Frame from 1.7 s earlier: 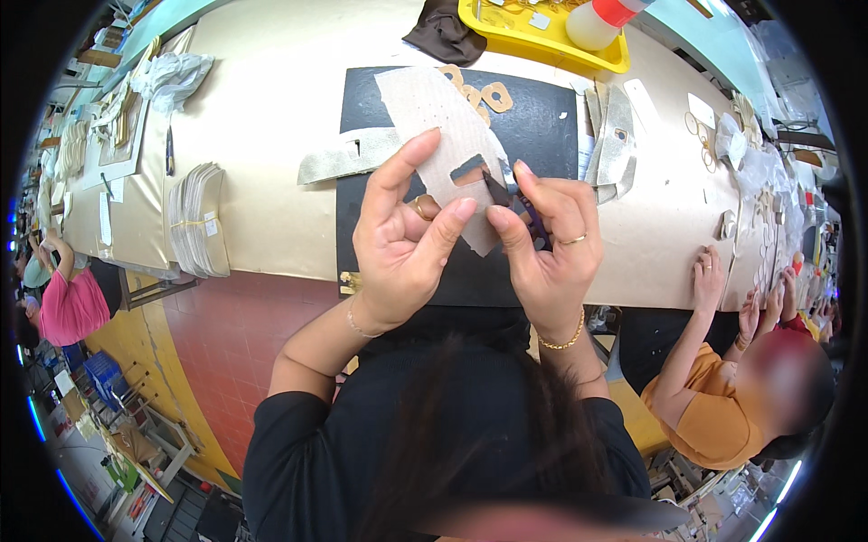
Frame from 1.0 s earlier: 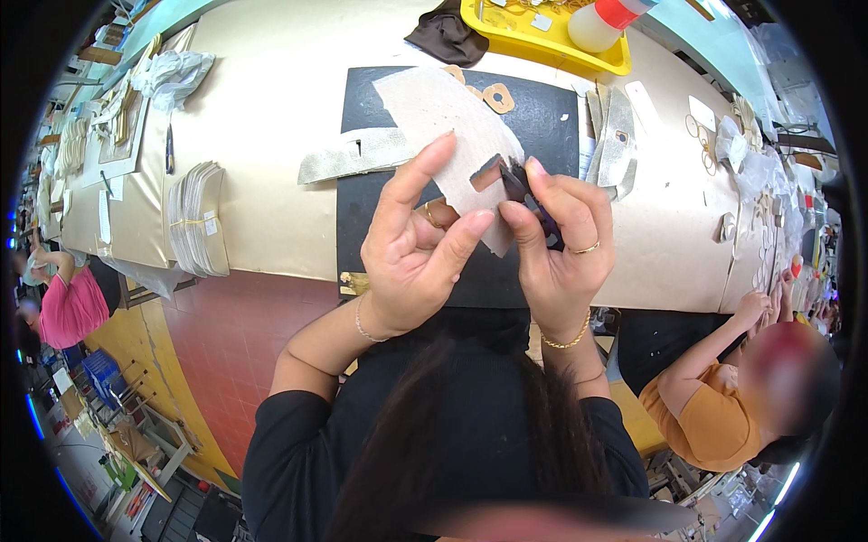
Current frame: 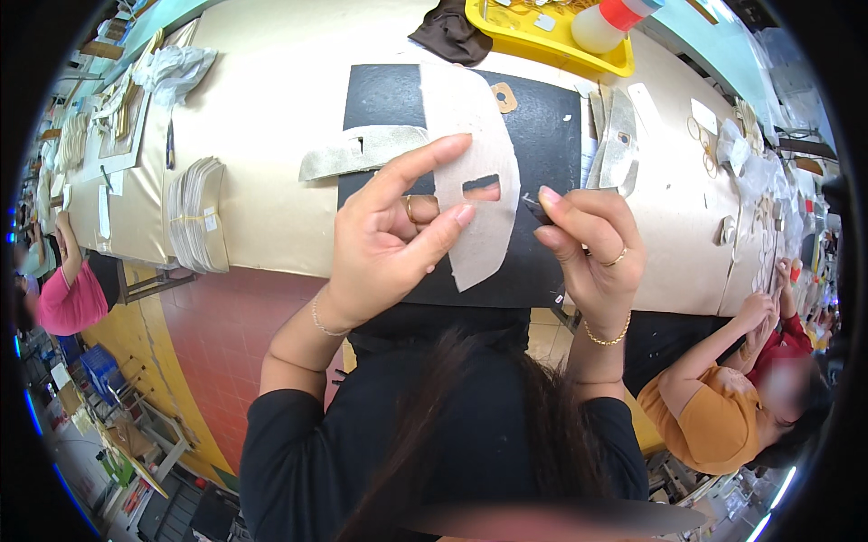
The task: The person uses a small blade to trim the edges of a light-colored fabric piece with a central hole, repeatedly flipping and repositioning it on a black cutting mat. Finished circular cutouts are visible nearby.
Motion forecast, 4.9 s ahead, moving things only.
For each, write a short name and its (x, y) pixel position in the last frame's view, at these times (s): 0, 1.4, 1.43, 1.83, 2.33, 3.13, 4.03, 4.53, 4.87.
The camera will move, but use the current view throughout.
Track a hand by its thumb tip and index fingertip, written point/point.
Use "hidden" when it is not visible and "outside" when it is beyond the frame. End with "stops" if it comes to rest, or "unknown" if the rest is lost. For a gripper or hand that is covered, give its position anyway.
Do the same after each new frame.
light fabric piece with hole: (479, 169) (493, 229) (493, 229) (490, 224) (490, 226) (495, 238) (498, 210) (459, 219) (453, 243)
purple thread snips: (545, 217) (529, 228) (529, 228) (530, 221) (531, 222) (551, 233) (534, 240) (591, 133) (521, 91)
left hand: (466, 213)/(459, 135) (478, 253)/(500, 186) (478, 254)/(501, 187) (472, 250)/(494, 182) (473, 250)/(499, 184) (469, 260)/(508, 194) (484, 240)/(500, 158) (440, 228)/(477, 193) (431, 261)/(468, 226)
right hand: (525, 232)/(536, 193) (522, 245)/(520, 207) (523, 246)/(520, 208) (520, 248)/(515, 205) (522, 247)/(515, 207) (538, 255)/(539, 205) (521, 248)/(531, 218) (545, 133)/(559, 108) (504, 107)/(510, 88)

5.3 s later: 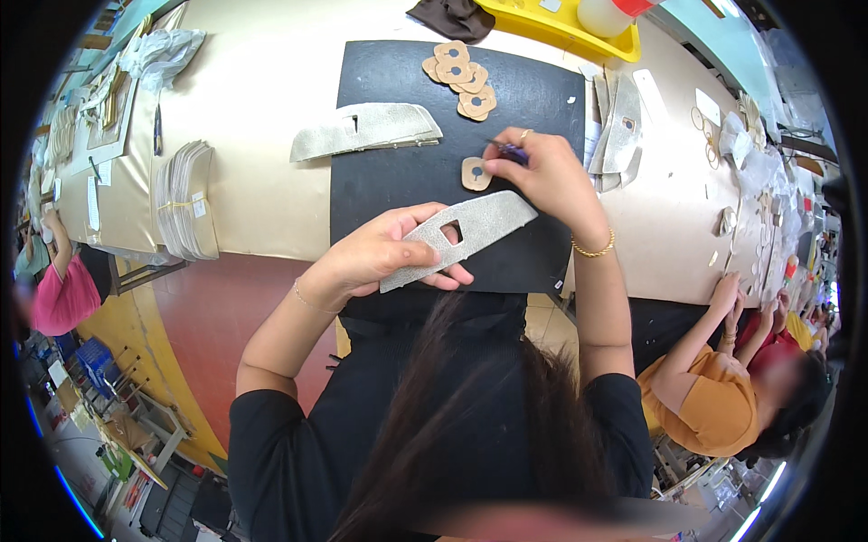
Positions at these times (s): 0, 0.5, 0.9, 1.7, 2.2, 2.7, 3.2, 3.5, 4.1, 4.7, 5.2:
light fabric piece with hole: (458, 234) (470, 238) (475, 184) (472, 184) (471, 183) (471, 183) (475, 182) (474, 183) (630, 131) stops
purple thread snips: (510, 152) (531, 208) (541, 188) (537, 183) (536, 186) (532, 186) (535, 188) (533, 181) (641, 179) (616, 180) (524, 174)
light fabric piece with hole: (361, 127) (361, 127) (361, 127) (361, 127) (361, 127) (361, 127) (361, 127) (361, 127) (372, 123) (335, 91) (442, 135)
left hand: (440, 258)/(465, 233) (455, 249)/(469, 230) (449, 188)/(448, 163) (448, 189)/(443, 165) (445, 189)/(442, 164) (435, 196)/(439, 168) (439, 214)/(470, 192) (435, 216)/(471, 191) (356, 155)/(354, 128) (313, 112)/(314, 110) (397, 119)/(408, 125)
right hand: (490, 167)/(493, 157) (502, 232)/(508, 215) (509, 196)/(517, 173) (510, 192)/(514, 170) (509, 190)/(513, 167) (507, 189)/(514, 165) (512, 187)/(516, 167) (518, 181)/(522, 174) (627, 165)/(633, 174) (597, 165)/(600, 165) (498, 191)/(519, 152)

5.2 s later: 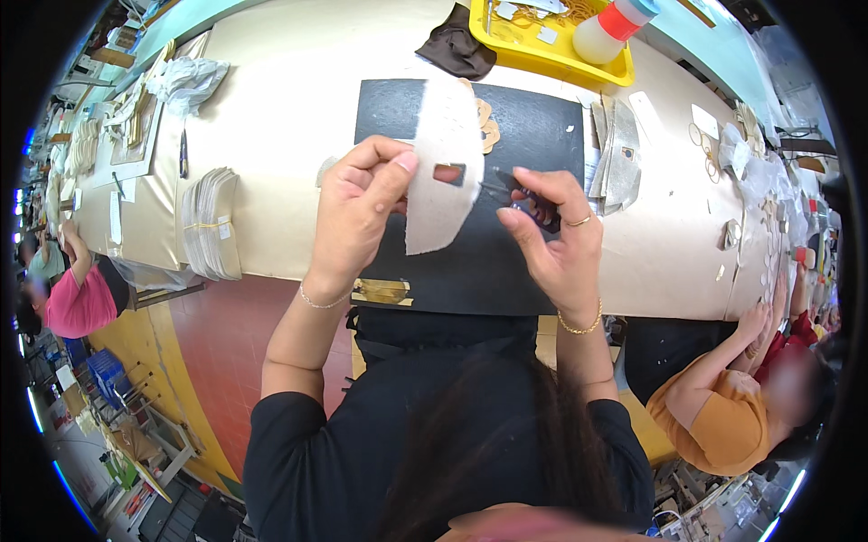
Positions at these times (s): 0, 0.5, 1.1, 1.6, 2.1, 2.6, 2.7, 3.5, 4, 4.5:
purple thread snips: (522, 201) (518, 233) (531, 226) (532, 222) (533, 225) (536, 228) (535, 229) (534, 230) (535, 231) (573, 228)
light fabric piece with hole: (445, 168) (473, 201) (485, 217) (486, 220) (489, 224) (493, 229) (492, 230) (493, 230) (493, 233) (490, 209)
left hand: (407, 154)/(417, 160) (441, 184)/(455, 158) (467, 248)/(474, 187) (469, 248)/(478, 189) (473, 259)/(485, 198) (476, 260)/(491, 205) (476, 261)/(491, 205) (474, 259)/(494, 206) (477, 260)/(501, 206) (477, 237)/(485, 179)
right hand: (500, 217)/(517, 181) (495, 257)/(517, 212) (514, 242)/(539, 203) (520, 238)/(539, 209) (520, 244)/(538, 209) (525, 244)/(543, 216) (525, 245)/(542, 214) (523, 246)/(541, 217) (524, 248)/(542, 219) (545, 240)/(573, 215)

